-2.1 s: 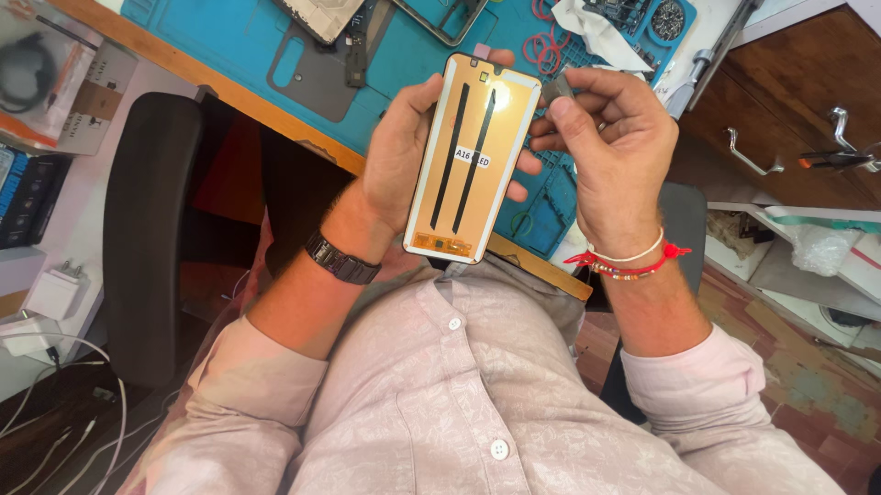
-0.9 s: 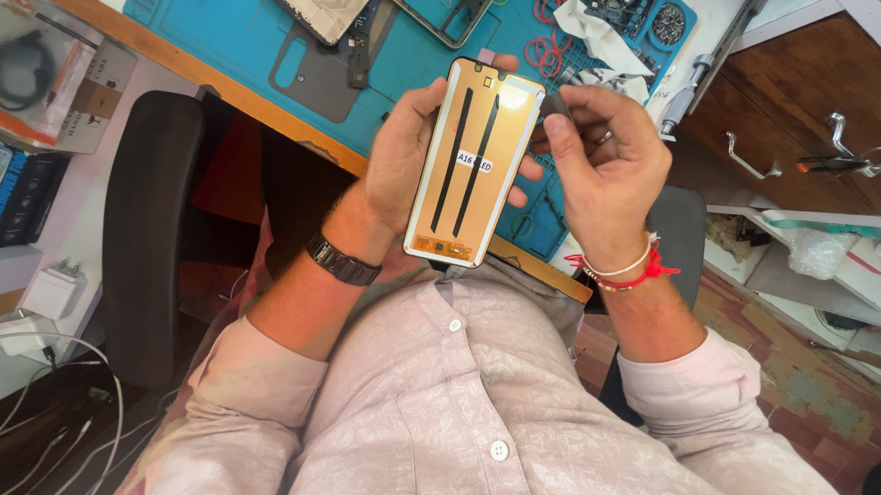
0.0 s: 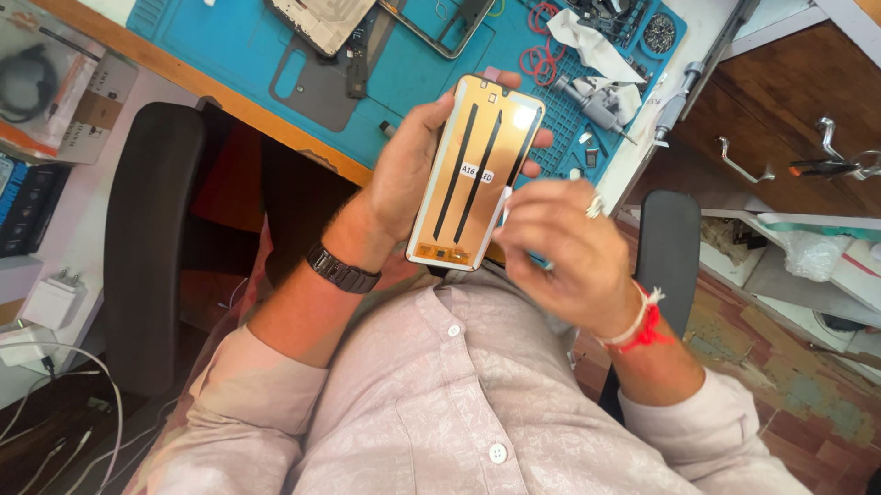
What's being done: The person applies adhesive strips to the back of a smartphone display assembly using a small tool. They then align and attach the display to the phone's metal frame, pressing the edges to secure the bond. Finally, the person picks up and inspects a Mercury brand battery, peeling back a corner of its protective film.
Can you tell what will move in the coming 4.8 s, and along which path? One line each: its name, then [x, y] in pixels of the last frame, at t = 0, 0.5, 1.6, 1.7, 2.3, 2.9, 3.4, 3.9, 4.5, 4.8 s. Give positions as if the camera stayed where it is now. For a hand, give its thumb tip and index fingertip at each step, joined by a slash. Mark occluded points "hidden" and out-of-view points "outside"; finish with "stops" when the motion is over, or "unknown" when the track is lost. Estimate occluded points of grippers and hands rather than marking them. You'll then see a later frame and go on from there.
gray precision screwdriver: [674, 107] [674, 107] [674, 107] [674, 107] [674, 107] [704, 88] [694, 71] stops
long white adhesive liner strip: [504, 210] [808, 275] hidden hidden hidden hidden hidden hidden hidden hidden
short white adhesive liner piece: [526, 100] [502, 75] [510, 78] stops
left hand: [451, 87]/[517, 81] [428, 74]/[495, 57] [435, 75]/[503, 59] stops
right hand: [506, 236]/[506, 233] [844, 224]/[842, 228] [786, 134]/[787, 134] [752, 126]/[759, 114] [689, 128]/[708, 129] [699, 116]/[682, 137] [711, 104]/[696, 102] [685, 135]/[680, 119] [679, 108]/[687, 85] [679, 105]/[684, 91]

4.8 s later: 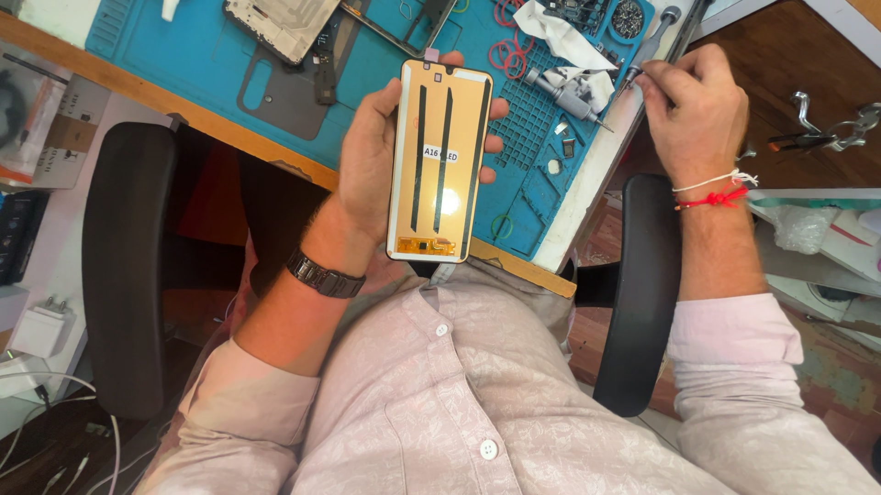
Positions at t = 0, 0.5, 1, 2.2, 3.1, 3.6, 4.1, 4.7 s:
gold-backed phone display: [439, 161] [437, 162] [440, 166] [445, 179] stops
short white adhesive liner piece: [471, 74] [467, 75] [478, 84] [499, 112] [497, 114] [497, 116] [497, 116] [505, 120]
long white adhesive liner strip: [398, 157] [396, 157] [398, 159] [408, 169] stops
left hand: [397, 77]/[465, 57] [393, 78]/[461, 58] [401, 79]/[473, 67] [423, 98]/[495, 94] [421, 101]/[492, 96] [423, 100]/[493, 98] [422, 100]/[495, 99] [429, 101]/[501, 105]
right hand: [647, 89]/[650, 74] [710, 68]/[707, 72] [708, 112]/[716, 71] [536, 112]/[535, 91] [533, 108]/[529, 97] [534, 111]/[530, 97] [535, 109]/[531, 95] [522, 102]/[523, 87]

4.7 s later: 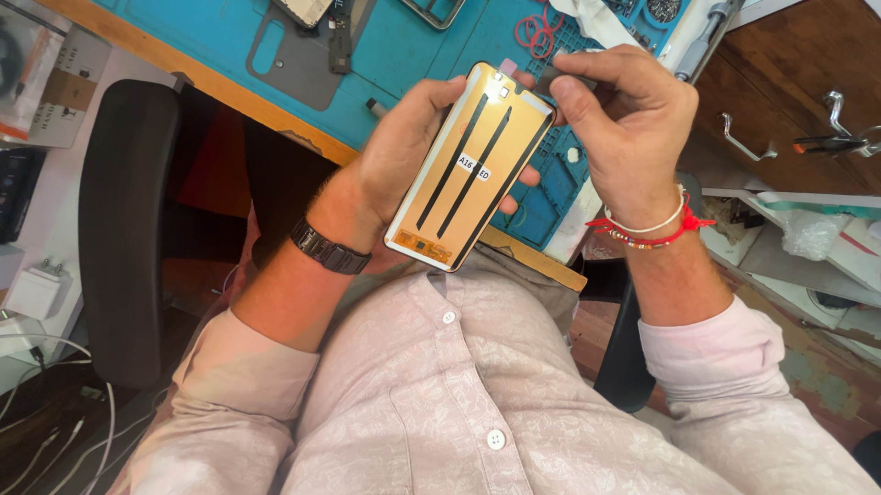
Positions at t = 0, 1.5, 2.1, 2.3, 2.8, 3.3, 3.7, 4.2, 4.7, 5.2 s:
left hand: [458, 77]/[533, 86] [462, 79]/[537, 97] [459, 81]/[534, 93] [460, 83]/[536, 103] [460, 82]/[535, 101] [461, 80]/[537, 99] [462, 82]/[537, 110] stops

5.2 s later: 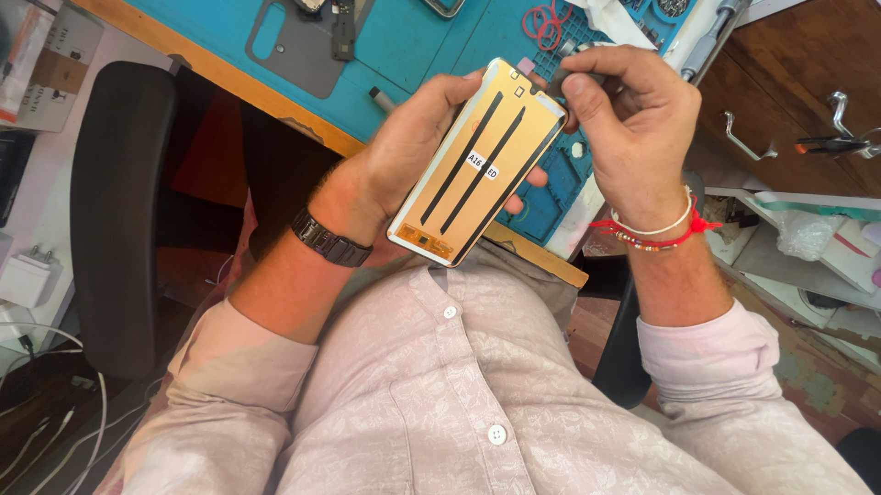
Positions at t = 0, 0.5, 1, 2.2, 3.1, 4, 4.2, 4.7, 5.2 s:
gold-backed phone display: [478, 164] [480, 165] [483, 167] [510, 172] [512, 175] [512, 173] [512, 173] [514, 182] [515, 188]
long white adhesive liner strip: [440, 148] [444, 150] [446, 153] [496, 174] [500, 177] [496, 175] [497, 174] hidden hidden
left hand: [473, 74]/[548, 102] [473, 81]/[536, 92] [481, 83]/[535, 92] [501, 102]/[538, 64] [502, 105]/[539, 70] [501, 103]/[539, 67] [496, 102]/[536, 63] [511, 132]/[541, 82] [511, 151]/[546, 77]
right hand: [572, 82]/[571, 67] [579, 91]/[559, 77] [548, 97]/[544, 97] [551, 81]/[552, 78] [548, 83]/[550, 75] [558, 79]/[558, 79] [560, 95]/[565, 93] [557, 102]/[563, 97] [565, 106]/[573, 102]

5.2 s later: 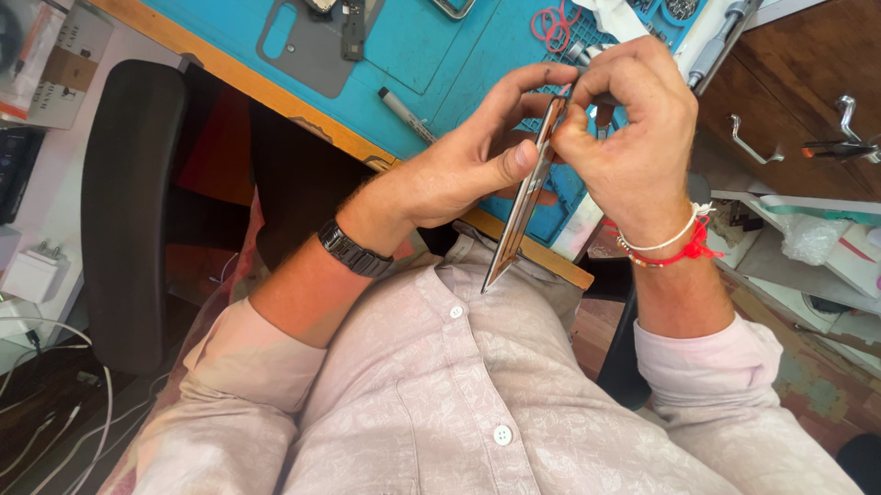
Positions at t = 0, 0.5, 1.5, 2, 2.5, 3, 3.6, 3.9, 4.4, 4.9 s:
gold-backed phone display: [527, 190] [524, 191] [518, 174] [486, 144] [486, 125] [496, 145] [497, 153] stops
small flat metal pry blade: hidden hidden [653, 125] [793, 127] [555, 162] [532, 85] [522, 67] stops
long white adhesive liner strip: hidden hidden [490, 175] [448, 139] [446, 125] [464, 140] [466, 149] stops
left hand: [526, 153]/[560, 80] [528, 155]/[564, 74] [507, 100]/[555, 64] [451, 51]/[524, 43] [432, 42]/[515, 20] [468, 65]/[547, 73] [473, 71]/[546, 86] [472, 69]/[548, 90] [470, 68]/[544, 92] [472, 70]/[545, 97]
right hand: [577, 110]/[585, 106] [572, 113]/[582, 110] [628, 117]/[637, 117] [785, 133]/[773, 114] [558, 171]/[556, 152] [536, 98]/[548, 68] [524, 87]/[538, 58] [524, 88]/[536, 59] [522, 88]/[532, 53] [521, 93]/[532, 66]

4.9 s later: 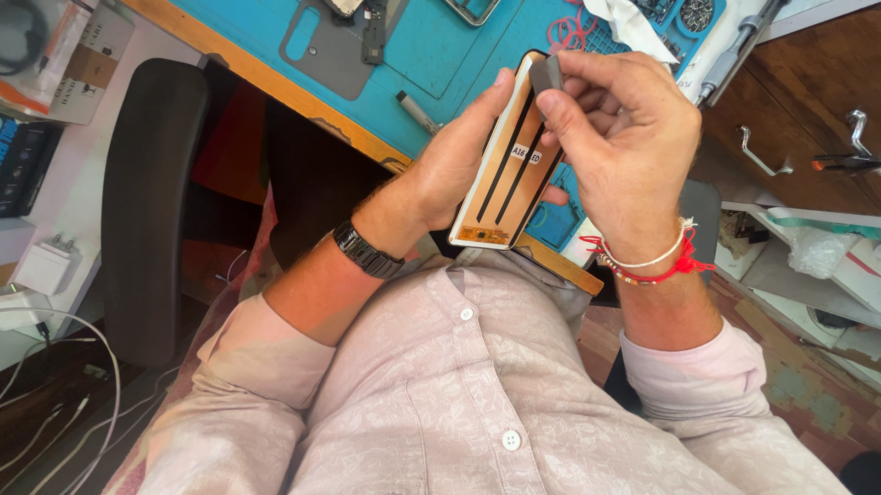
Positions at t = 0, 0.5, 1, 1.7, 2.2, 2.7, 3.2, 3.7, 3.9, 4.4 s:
gold-backed phone display: [518, 154] [516, 153] [519, 156] [516, 150] [490, 111] [472, 90] [443, 87] [440, 86] [437, 91] [441, 97]
small flat metal pry blade: [545, 74] [550, 72] [554, 70] hidden hidden hidden [542, 221] [533, 204] [529, 194] [526, 199]
long white adhesive liner strip: [489, 150] [487, 149] [491, 151] [503, 139] [597, 351] hidden hidden hidden hidden hidden
left hand: [500, 72]/[570, 100] [498, 72]/[569, 67] [502, 76]/[573, 97] [492, 59]/[562, 94] [427, 30]/[530, 33] [398, 35]/[507, 27] [373, 63]/[439, 7] [372, 78]/[427, 10] [379, 107]/[442, 32] [409, 140]/[411, 16]
right hand: [548, 96]/[560, 69] [533, 103]/[546, 78] [556, 79]/[563, 50] [513, 142]/[526, 129] [629, 331]/[632, 316] [708, 204]/[721, 180] [528, 214]/[540, 200] [528, 212]/[539, 193] [528, 211]/[538, 181] [524, 208]/[533, 184]

